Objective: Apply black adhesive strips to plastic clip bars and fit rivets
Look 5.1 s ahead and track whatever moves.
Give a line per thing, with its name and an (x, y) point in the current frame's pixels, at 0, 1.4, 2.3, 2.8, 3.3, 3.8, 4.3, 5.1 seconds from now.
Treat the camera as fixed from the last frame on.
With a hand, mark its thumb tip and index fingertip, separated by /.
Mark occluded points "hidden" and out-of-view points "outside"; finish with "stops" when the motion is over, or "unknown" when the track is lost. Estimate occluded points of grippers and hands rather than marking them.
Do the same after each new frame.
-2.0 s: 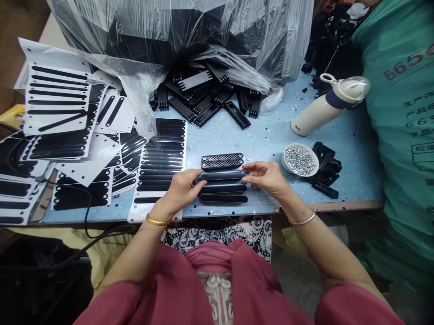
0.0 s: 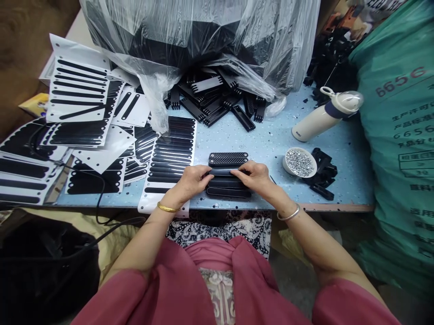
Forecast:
white backing sheet of black adhesive strips: (170, 164) (178, 181) (178, 187) (174, 166) stops
black adhesive strip: (159, 190) (159, 213) (176, 183) (218, 182) (233, 174) (229, 171) (230, 170) (234, 161)
left hand: (212, 175)/(214, 173) (150, 221)/(151, 217) (148, 215)/(149, 204) (175, 195)/(170, 187) (222, 168)/(217, 173) (219, 166)/(215, 171) (209, 167)/(210, 169) (213, 167)/(215, 163)
right hand: (234, 168)/(237, 173) (175, 228)/(171, 221) (173, 185)/(170, 190) (228, 189)/(226, 183) (242, 180)/(239, 174) (241, 178)/(234, 174) (249, 171)/(247, 168) (247, 165)/(245, 163)

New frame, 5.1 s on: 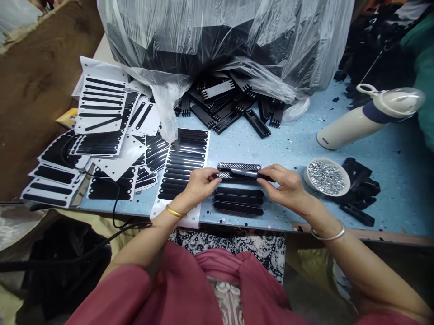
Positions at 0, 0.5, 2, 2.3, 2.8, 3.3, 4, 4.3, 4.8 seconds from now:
black adhesive strip: (244, 173) (238, 176) stops
right hand: (259, 179)/(256, 177) (252, 181)/(249, 179) (246, 182)/(244, 182) (246, 182)/(245, 182) (248, 182)/(245, 181) (247, 182)/(245, 182) (246, 182)/(245, 183) (246, 181)/(245, 182) (246, 182)/(244, 179)

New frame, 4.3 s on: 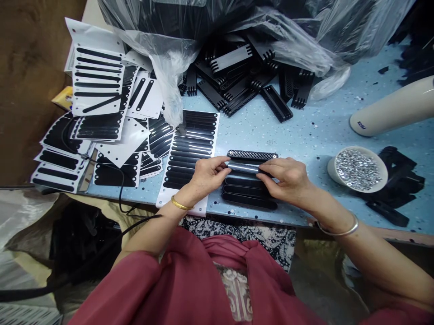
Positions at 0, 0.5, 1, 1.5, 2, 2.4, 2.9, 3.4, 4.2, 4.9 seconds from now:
black plastic clip bar: (247, 168) (249, 169) (250, 169) (251, 169) (253, 171) (256, 171) stops
black adhesive strip: (245, 167) (248, 167) (248, 168) (249, 167) (253, 169) (257, 170) (267, 171) (269, 173) (268, 173) (263, 172)
left hand: (229, 169)/(233, 161) (232, 169)/(237, 169) (232, 169)/(237, 168) (232, 169)/(237, 168) (230, 168)/(237, 166) (246, 180)/(254, 179) (264, 174)/(262, 178) (264, 174)/(269, 176) (262, 174)/(260, 180) (260, 176)/(267, 172)
right hand: (259, 172)/(258, 173) (259, 172)/(257, 169) (260, 174)/(257, 169) (266, 174)/(262, 166) (284, 168)/(279, 173) (281, 178)/(277, 167) (276, 178)/(270, 172) (278, 179)/(271, 180) (275, 179)/(269, 175) (284, 170)/(279, 167)

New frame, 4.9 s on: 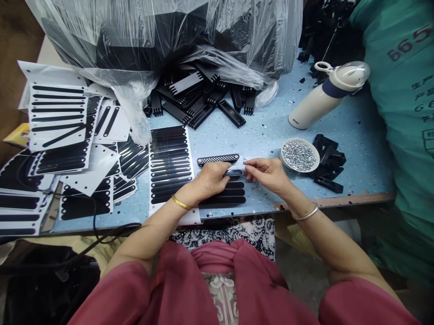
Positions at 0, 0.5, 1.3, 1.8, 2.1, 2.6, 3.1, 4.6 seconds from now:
white backing sheet of black adhesive strips: (172, 173) (172, 173) (164, 201) (171, 206) (166, 202) (166, 190) (163, 181) (163, 181)
black adhesive strip: (231, 173) (220, 174) stops
black adhesive strip: hidden hidden (161, 222) (161, 222) (157, 218) (204, 190) (209, 186) (212, 161)
left hand: (228, 177)/(233, 172) (183, 159)/(187, 157) (144, 239)/(145, 236) (145, 242)/(149, 232) (145, 241)/(148, 231) (138, 229)/(131, 221) (199, 183)/(197, 187) (198, 168)/(201, 161)
right hand: (243, 167)/(242, 166) (226, 211)/(217, 209) (171, 256)/(163, 251) (158, 231)/(155, 224) (151, 227)/(148, 226) (199, 196)/(198, 189) (211, 194)/(206, 184) (222, 161)/(219, 160)

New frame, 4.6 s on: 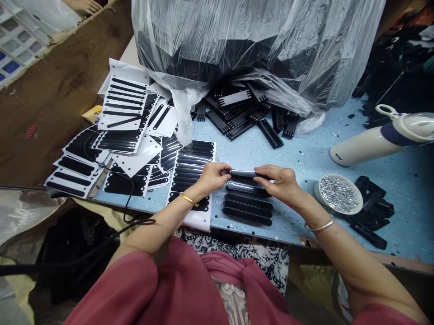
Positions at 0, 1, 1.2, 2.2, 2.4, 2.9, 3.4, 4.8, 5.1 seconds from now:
black adhesive strip: (244, 173) (243, 174) (243, 173) (244, 173) (244, 173) (245, 174) (246, 174) (251, 174) (255, 174)
left hand: (229, 177)/(233, 171) (230, 176)/(233, 171) (230, 176)/(233, 171) (231, 175)/(237, 174) (230, 174)/(236, 175) (230, 173)/(236, 175) (230, 173)/(236, 174) (232, 173)/(235, 168) (246, 177)/(247, 167)
right hand: (256, 177)/(252, 174) (254, 177)/(250, 176) (253, 176)/(250, 176) (253, 177)/(250, 175) (252, 177)/(251, 174) (253, 178)/(252, 174) (254, 179)/(252, 173) (267, 181)/(269, 172) (268, 183)/(270, 172)

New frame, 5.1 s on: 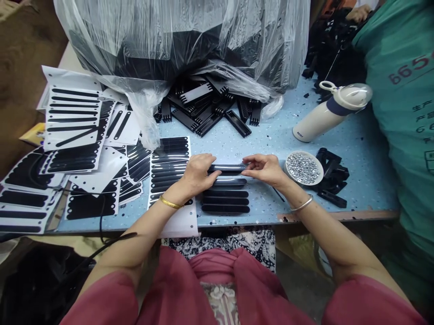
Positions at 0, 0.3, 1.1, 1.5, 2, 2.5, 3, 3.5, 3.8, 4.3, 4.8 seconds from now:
left hand: (219, 171)/(218, 162) (232, 175)/(227, 167) (231, 173)/(223, 172) (231, 172)/(224, 172) (231, 172)/(225, 171) (231, 171)/(225, 171) (231, 171)/(225, 170) (230, 172)/(224, 171) (230, 167)/(225, 170) (232, 167)/(225, 169) (225, 166)/(224, 169)
right hand: (240, 173)/(241, 162) (239, 173)/(240, 163) (235, 167)/(240, 168) (236, 160)/(240, 168) (239, 166)/(239, 167) (230, 165)/(239, 169) (227, 163)/(238, 167) (235, 153)/(243, 165) (238, 161)/(242, 164) stops

